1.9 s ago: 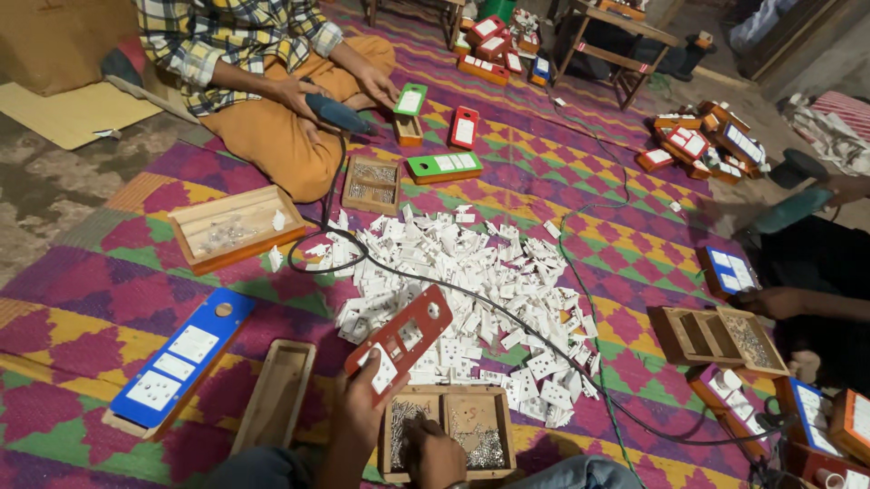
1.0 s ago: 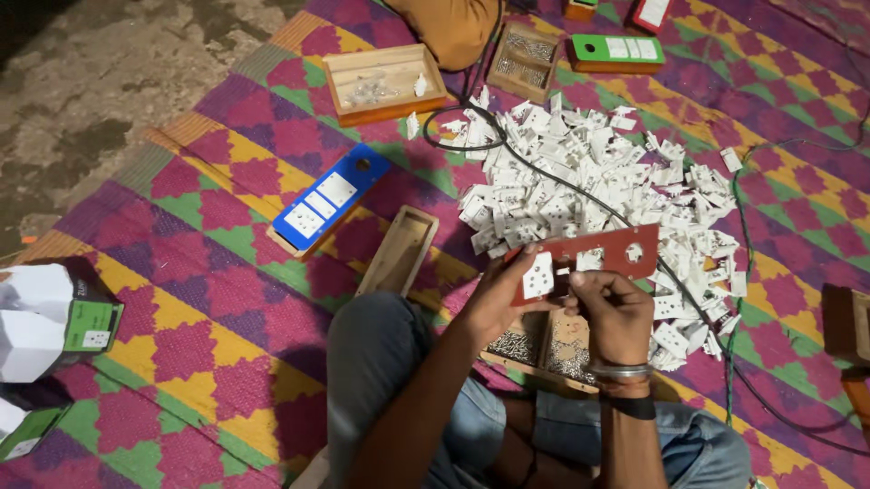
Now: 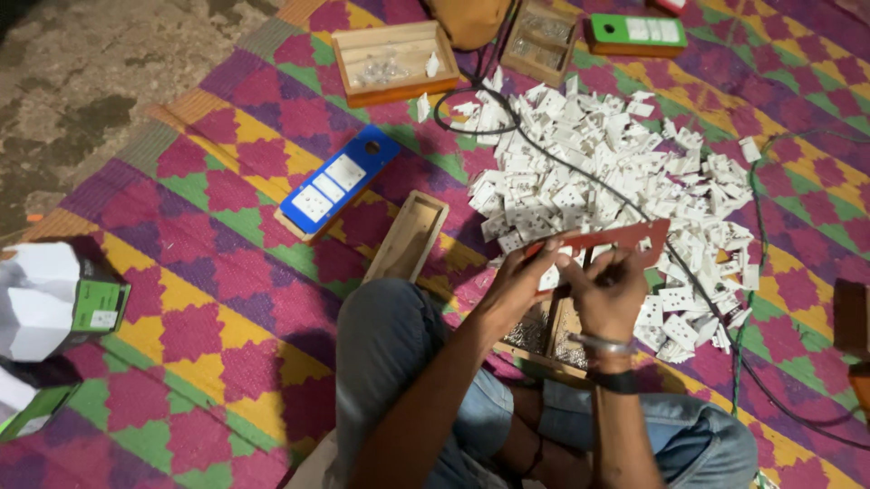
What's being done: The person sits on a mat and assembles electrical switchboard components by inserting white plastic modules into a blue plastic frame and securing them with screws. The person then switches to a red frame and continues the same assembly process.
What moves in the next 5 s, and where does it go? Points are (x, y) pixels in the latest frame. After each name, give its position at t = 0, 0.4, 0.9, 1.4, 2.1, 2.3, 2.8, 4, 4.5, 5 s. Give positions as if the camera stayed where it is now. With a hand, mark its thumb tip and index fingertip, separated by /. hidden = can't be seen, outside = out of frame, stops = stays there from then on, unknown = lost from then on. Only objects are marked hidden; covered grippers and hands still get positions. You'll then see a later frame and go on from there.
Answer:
red switchboard faceplate: (598, 250) (643, 268) (630, 265) (579, 241) (597, 247) (598, 245) (591, 246) (603, 247) (614, 253) (626, 255)
left hand: (550, 246)/(569, 241) (569, 270)/(560, 235) (576, 294)/(586, 264) (539, 268)/(542, 251) (551, 274)/(557, 256) (553, 277)/(558, 257) (555, 280)/(559, 261) (561, 280)/(570, 264) (568, 288)/(578, 262) (577, 292)/(589, 267)
right hand: (575, 260)/(593, 268) (649, 277)/(644, 273) (660, 248)/(644, 262) (551, 348)/(565, 347) (594, 304)/(592, 300) (583, 289)/(578, 286) (578, 290)/(575, 287) (559, 347)/(570, 351) (615, 314)/(617, 309) (603, 281)/(603, 273)

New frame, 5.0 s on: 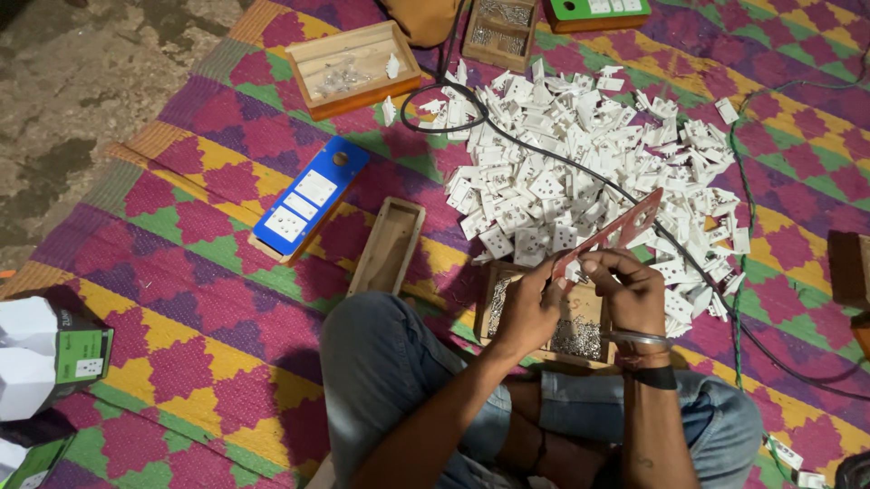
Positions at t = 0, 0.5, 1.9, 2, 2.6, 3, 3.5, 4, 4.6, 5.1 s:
red switchboard faceplate: (608, 238) (607, 238) (589, 235) (587, 236) (588, 237) (596, 237) (605, 234) (625, 226) (521, 180) (529, 209)
left hand: (563, 282)/(572, 255) (562, 286)/(573, 258) (553, 279)/(561, 255) (551, 280)/(560, 256) (554, 279)/(560, 255) (554, 280)/(560, 257) (561, 285)/(569, 260) (562, 283)/(581, 255) (494, 251)/(457, 206) (491, 265)/(476, 201)
right hand: (588, 266)/(588, 258) (586, 266)/(586, 259) (572, 255)/(567, 255) (570, 256)/(566, 257) (576, 256)/(572, 251) (581, 248)/(580, 250) (587, 257)/(597, 260) (630, 243)/(618, 253) (614, 260)/(595, 256) (560, 233)/(573, 231)

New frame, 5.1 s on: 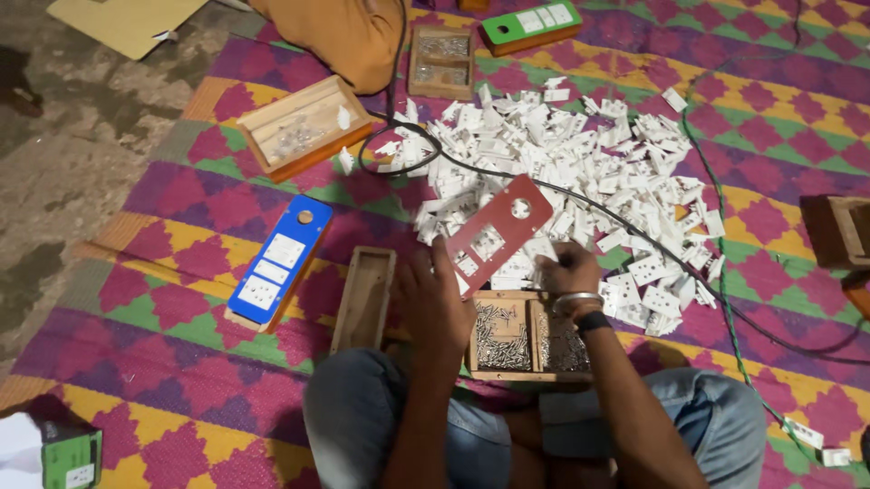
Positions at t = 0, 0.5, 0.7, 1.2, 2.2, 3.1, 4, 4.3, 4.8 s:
red switchboard faceplate: (492, 235) (506, 240) (491, 226) (494, 231) (558, 271) (528, 251) (530, 265) (531, 264) (540, 267)
narrow white switch module: hidden hidden hidden hidden (544, 281) (500, 269) (507, 277) (507, 276) (515, 279)
left hand: (468, 295)/(439, 237) (477, 297)/(450, 237) (469, 291)/(431, 237) (474, 295)/(434, 238) (508, 311)/(507, 252) (494, 305)/(471, 248) (498, 309)/(483, 249) (497, 310)/(482, 250) (506, 308)/(491, 254)
right hand: (533, 249)/(546, 244) (597, 263)/(598, 256) (562, 244)/(569, 237) (525, 245)/(535, 236) (559, 299)/(558, 282) (551, 347)/(556, 341) (504, 346)/(503, 332) (503, 340)/(503, 333) (557, 325)/(546, 316)

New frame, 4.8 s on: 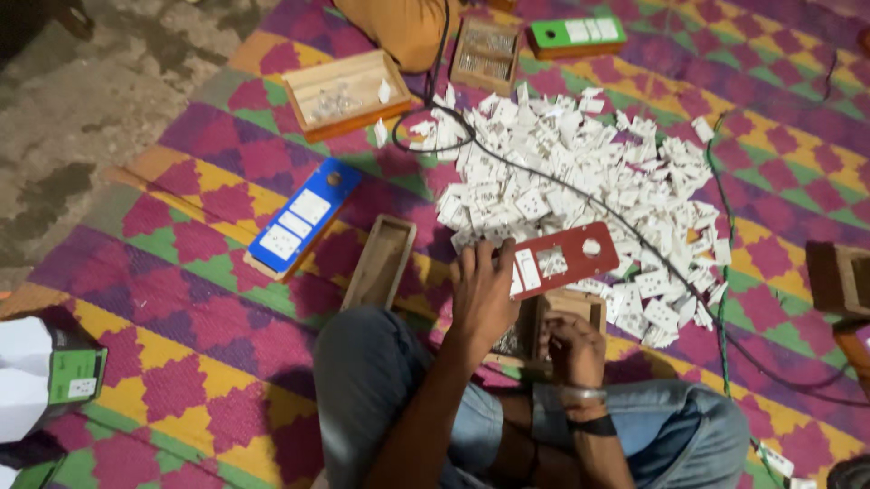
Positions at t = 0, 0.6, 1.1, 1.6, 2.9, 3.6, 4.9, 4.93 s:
red switchboard faceplate: (553, 261) (557, 262) (548, 265) (534, 289) (510, 290) (522, 300) (545, 300) (545, 300)
narrow white switch module: (527, 269) (532, 271) (526, 272) (510, 295) (488, 292) (500, 305) (525, 310) (525, 311)
left hand: (514, 296)/(508, 240) (513, 301)/(513, 240) (509, 297)/(506, 242) (501, 322)/(496, 274) (501, 313)/(505, 306) (501, 341)/(488, 331) (520, 330)/(506, 287) (521, 330)/(507, 288)
right hand: (558, 322)/(548, 312) (559, 298)/(550, 287) (564, 315)/(560, 306) (584, 331)/(580, 327) (522, 327)/(525, 309) (567, 331)/(562, 334) (534, 329)/(532, 336) (533, 330)/(531, 336)

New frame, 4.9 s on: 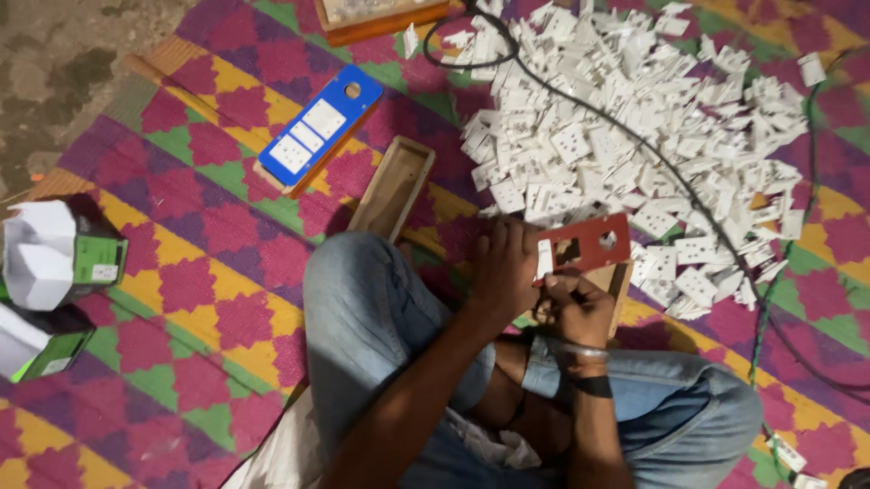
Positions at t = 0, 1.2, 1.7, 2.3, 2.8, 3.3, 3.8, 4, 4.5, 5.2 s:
red switchboard faceplate: (568, 250) (532, 174) (555, 205) (594, 253) (599, 255) (617, 257) (576, 210) (562, 197) (574, 201) (594, 227)
narrow white switch module: (544, 258) (501, 202) (527, 225) (558, 262) (562, 268) (584, 272) (556, 230) (543, 218) (553, 225) (571, 247)
left hand: (537, 278)/(528, 231) (508, 238)/(479, 181) (524, 255)/(509, 198) (544, 289)/(552, 232) (546, 289)/(555, 236) (580, 306)/(585, 247) (534, 232)/(545, 223) (505, 214)/(530, 216) (513, 219)/(540, 224) (537, 242)/(552, 237)
right hand: (550, 280)/(547, 286) (563, 285)/(573, 279) (527, 283)/(531, 278) (572, 249)/(571, 246) (577, 252)/(579, 248) (642, 270)/(630, 281) (613, 278)/(607, 277) (554, 297)/(557, 285) (567, 285)/(568, 279) (587, 266)/(582, 263)

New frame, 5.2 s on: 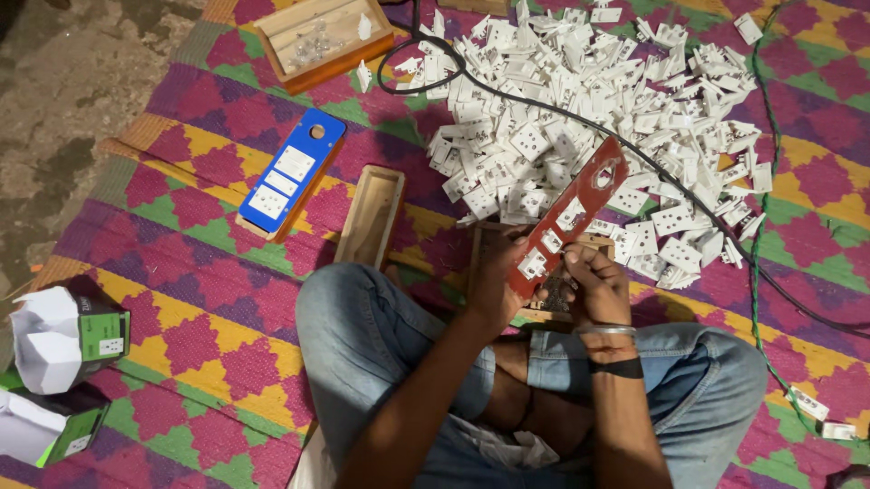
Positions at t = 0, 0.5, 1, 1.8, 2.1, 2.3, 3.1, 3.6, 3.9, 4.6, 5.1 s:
red switchboard faceplate: (568, 217) (570, 220) (569, 219) (574, 224) (559, 219) (541, 211) (537, 201) (568, 225) (579, 244) (580, 245) (584, 237)
narrow white switch module: (551, 240) (554, 244) (553, 243) (558, 248) (546, 238) (530, 228) (529, 217) (553, 241) (561, 260) hidden hidden
left hand: (517, 241)/(531, 234) (524, 242)/(535, 232) (526, 243)/(538, 232) (526, 246)/(541, 237) (510, 237)/(534, 236) (494, 230)/(522, 228) (500, 196)/(523, 189) (518, 230)/(534, 226) (541, 254)/(550, 245) (543, 252)/(549, 249) (553, 250)/(558, 248)
right hand: (571, 255)/(566, 253) (575, 256)/(568, 255) (572, 253)/(568, 254) (577, 255)/(576, 268) (592, 266)/(588, 237) (591, 277)/(578, 244) (562, 218)/(559, 210) (585, 259)/(585, 250) (578, 259)/(577, 251) (573, 254)/(575, 248) (575, 246)/(579, 246)

